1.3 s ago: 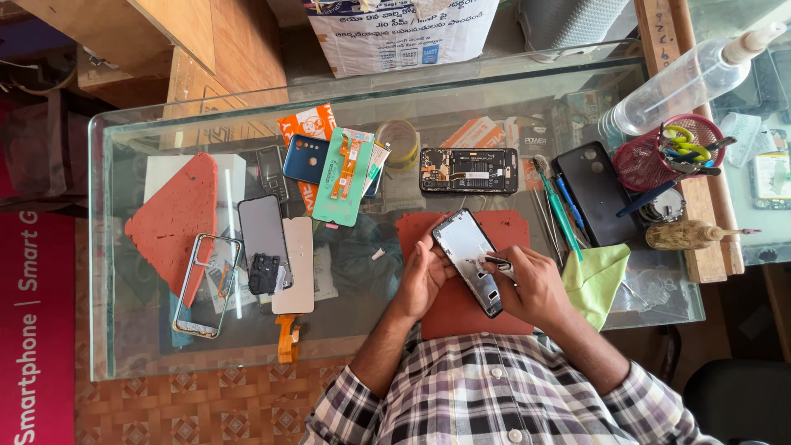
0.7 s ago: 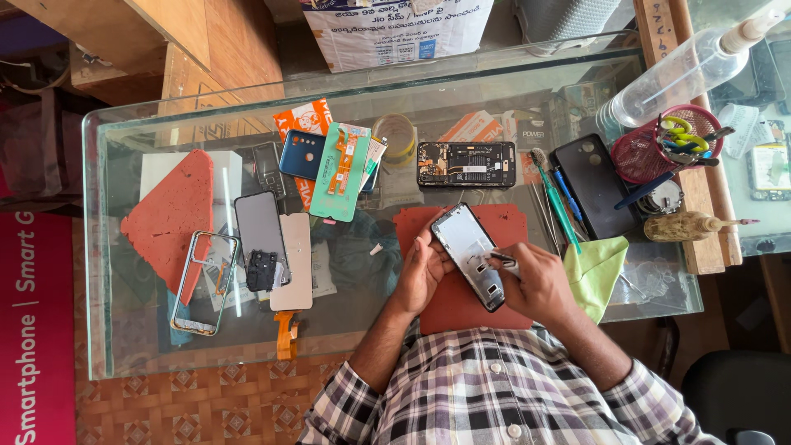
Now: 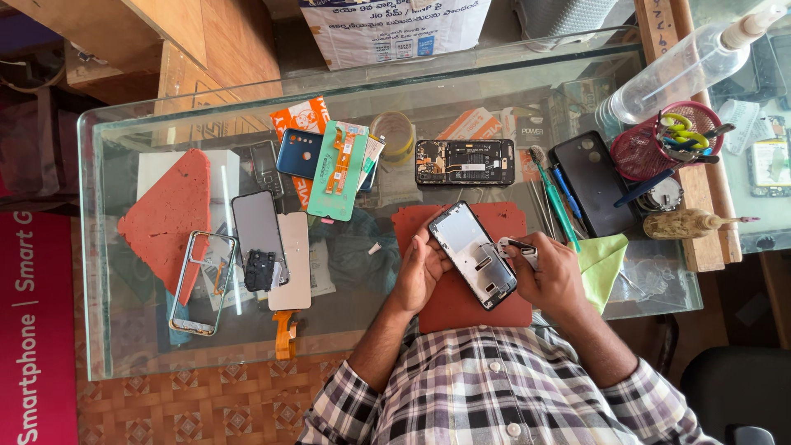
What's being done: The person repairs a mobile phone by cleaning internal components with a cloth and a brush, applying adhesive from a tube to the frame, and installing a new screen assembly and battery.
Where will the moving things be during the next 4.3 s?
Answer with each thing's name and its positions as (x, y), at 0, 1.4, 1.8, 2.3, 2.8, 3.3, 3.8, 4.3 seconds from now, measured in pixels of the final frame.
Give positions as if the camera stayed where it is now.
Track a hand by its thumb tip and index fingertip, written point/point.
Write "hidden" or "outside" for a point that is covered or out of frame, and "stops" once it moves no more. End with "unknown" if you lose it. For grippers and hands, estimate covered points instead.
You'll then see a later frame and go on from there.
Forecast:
white adhesive tube: (524, 253) (541, 286) (541, 283) (526, 283) (495, 260) (494, 243) (506, 227) (518, 248)
right hand: (509, 248)/(517, 243) (528, 282)/(535, 279) (531, 279)/(535, 277) (508, 275)/(514, 275) (478, 255)/(487, 249) (480, 238)/(488, 237) (494, 221)/(505, 224) (506, 243)/(514, 242)

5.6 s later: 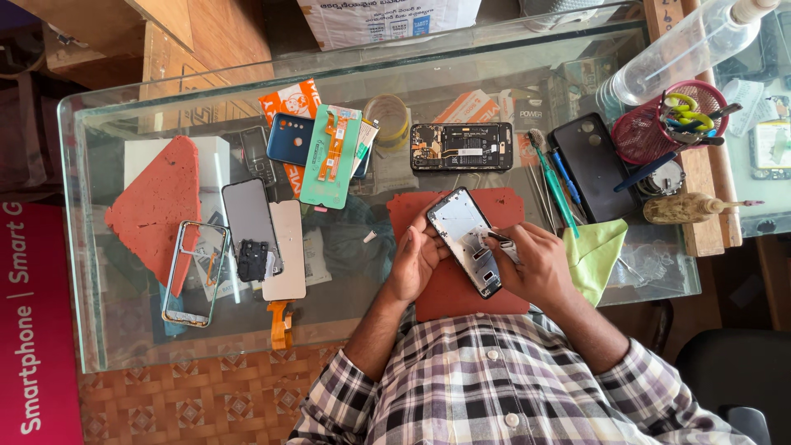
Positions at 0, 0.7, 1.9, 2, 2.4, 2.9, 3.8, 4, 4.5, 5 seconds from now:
white adhesive tube: (504, 246) (524, 270) (533, 271) (532, 266) (515, 272) (506, 256) (652, 166) (736, 174) (481, 252) (371, 246)
left hand: (408, 229)/(444, 197) (409, 224)/(442, 197) (407, 222)/(442, 194) (407, 223)/(442, 195) (408, 222)/(441, 195) (409, 224)/(441, 197) (417, 219)/(431, 200) (421, 219)/(406, 198) (478, 312)/(436, 218) (378, 242)/(368, 228)
right hand: (492, 241)/(498, 234) (508, 268)/(511, 262) (520, 267)/(529, 266) (522, 261)/(529, 259) (503, 269)/(506, 265) (490, 252)/(497, 244) (657, 168)/(635, 171) (752, 191)/(722, 176) (490, 249)/(477, 235) (505, 247)/(487, 232)

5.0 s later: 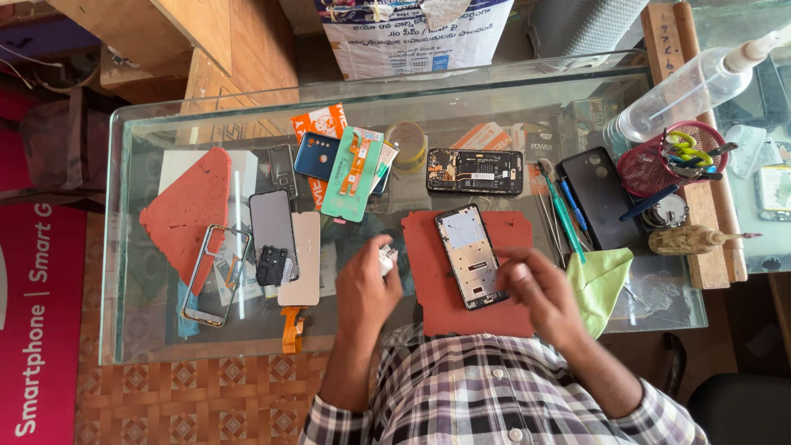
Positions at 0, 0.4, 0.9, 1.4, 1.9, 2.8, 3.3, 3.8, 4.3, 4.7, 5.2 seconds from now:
white adhesive tube: (386, 258) (387, 253) (402, 258) (447, 285) (454, 300) (456, 299) (456, 298) (454, 297) (457, 295) (458, 295) (468, 301)
left hand: (393, 255)/(384, 241) (391, 251)/(383, 244) (423, 250)/(416, 246) (472, 286)/(467, 281) (471, 287)/(452, 291) (474, 286)/(458, 294) (472, 287)/(456, 293) (467, 288)/(455, 292) (467, 281)/(452, 287) (465, 278)/(450, 289) (472, 292)/(465, 289)
right hand: (515, 267)/(498, 253) (529, 269)/(517, 254) (495, 283)/(497, 261) (489, 282)/(485, 264) (494, 306)/(490, 296) (493, 308)/(487, 294) (493, 308)/(485, 294) (491, 306)/(485, 291) (493, 299)/(492, 292) (494, 302)/(490, 286) (481, 307)/(491, 304)

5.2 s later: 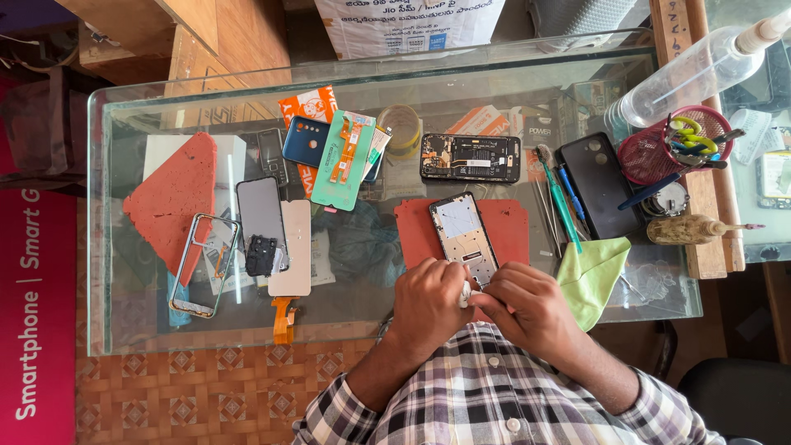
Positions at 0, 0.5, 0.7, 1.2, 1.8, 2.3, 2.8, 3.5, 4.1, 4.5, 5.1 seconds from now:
phone frame with silver inner plate: (466, 245) (466, 245) (466, 245) (466, 245) (466, 245) (466, 245) (466, 245) (466, 245) (466, 245) (467, 257) (453, 260)
white adhesive tube: (465, 294) (474, 295) (471, 291) (474, 292) (511, 221) (586, 197) stops
green-backed screen with orange flex cable: (342, 159) (342, 159) (342, 159) (342, 159) (342, 159) (345, 163) (335, 173) (474, 288) (550, 235) (526, 239) (537, 238)
left hand: (469, 285)/(461, 282) (474, 288)/(461, 284) (477, 298)/(466, 285) (476, 298)/(463, 292) (492, 257)/(464, 213) (342, 203)/(300, 201) (322, 204)/(321, 199) (457, 240)/(464, 231) (448, 215)/(436, 205) (442, 201)/(432, 218) (408, 219)/(434, 213)
right hand: (477, 300)/(488, 297) (481, 295)/(496, 301) (483, 301)/(491, 294) (479, 296)/(497, 302) (544, 234)/(533, 254) (593, 214)/(603, 236) (578, 229)/(572, 242) (511, 258)/(465, 268) (579, 227)/(559, 222) (560, 233)/(534, 226) (562, 232)/(543, 226)

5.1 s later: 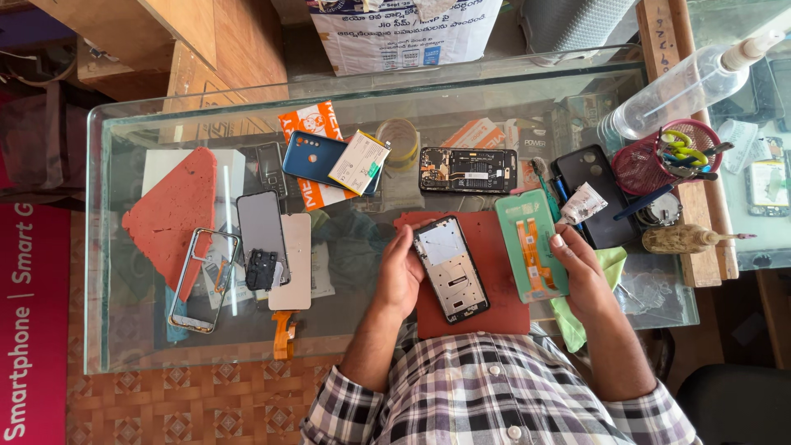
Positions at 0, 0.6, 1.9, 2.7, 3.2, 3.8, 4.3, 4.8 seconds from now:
phone frame with silver inner plate: (450, 269) (435, 270) (454, 277) (458, 288) (461, 285) (465, 287) (467, 284) (432, 267)
green-backed screen with orange flex cable: (533, 246) (514, 254) stops
light green cloth: (595, 284) (595, 284) (504, 252) (525, 252) (507, 255) (507, 258) (523, 261) (608, 234)
left hand: (405, 228)/(431, 221) (383, 235)/(438, 223) (427, 246)/(450, 223) (437, 261)/(459, 240) (440, 261)/(460, 240) (438, 259)/(461, 238) (433, 254)/(462, 231) (393, 229)/(439, 217)
right hand: (558, 239)/(539, 233) (605, 248)/(616, 250) (503, 272)/(502, 260) (486, 272)/(481, 251) (484, 261)/(482, 248) (484, 261)/(482, 246) (511, 255)/(509, 244) (604, 231)/(611, 215)

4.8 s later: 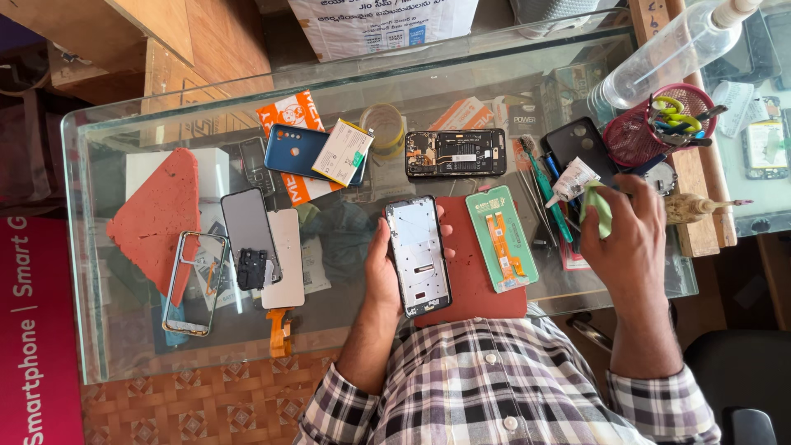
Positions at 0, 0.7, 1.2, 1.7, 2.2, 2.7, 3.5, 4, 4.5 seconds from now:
green-backed screen with orange flex cable: (502, 239) (502, 239) (492, 238) (492, 240) (497, 240) (498, 239) (541, 220) (530, 207) (569, 236)
light green cloth: (597, 209) (613, 231) (613, 231) (613, 231) (613, 231) (613, 231) (613, 231) (613, 231) hidden
left hand: (378, 219)/(425, 204) (361, 227)/(397, 201) (354, 228)/(396, 201) (337, 237)/(386, 201) (322, 252)/(401, 203) (379, 233)/(411, 204) (379, 234)/(395, 203) (407, 254)/(392, 204) (399, 265)/(385, 206)
right hand: (593, 207)/(600, 190) (480, 272)/(533, 225) (480, 277)/(527, 214) (483, 277)/(523, 218) (490, 249)/(522, 224) (504, 243)/(522, 229) (604, 214)/(536, 189) (540, 240)/(539, 189) (562, 264)/(566, 194)

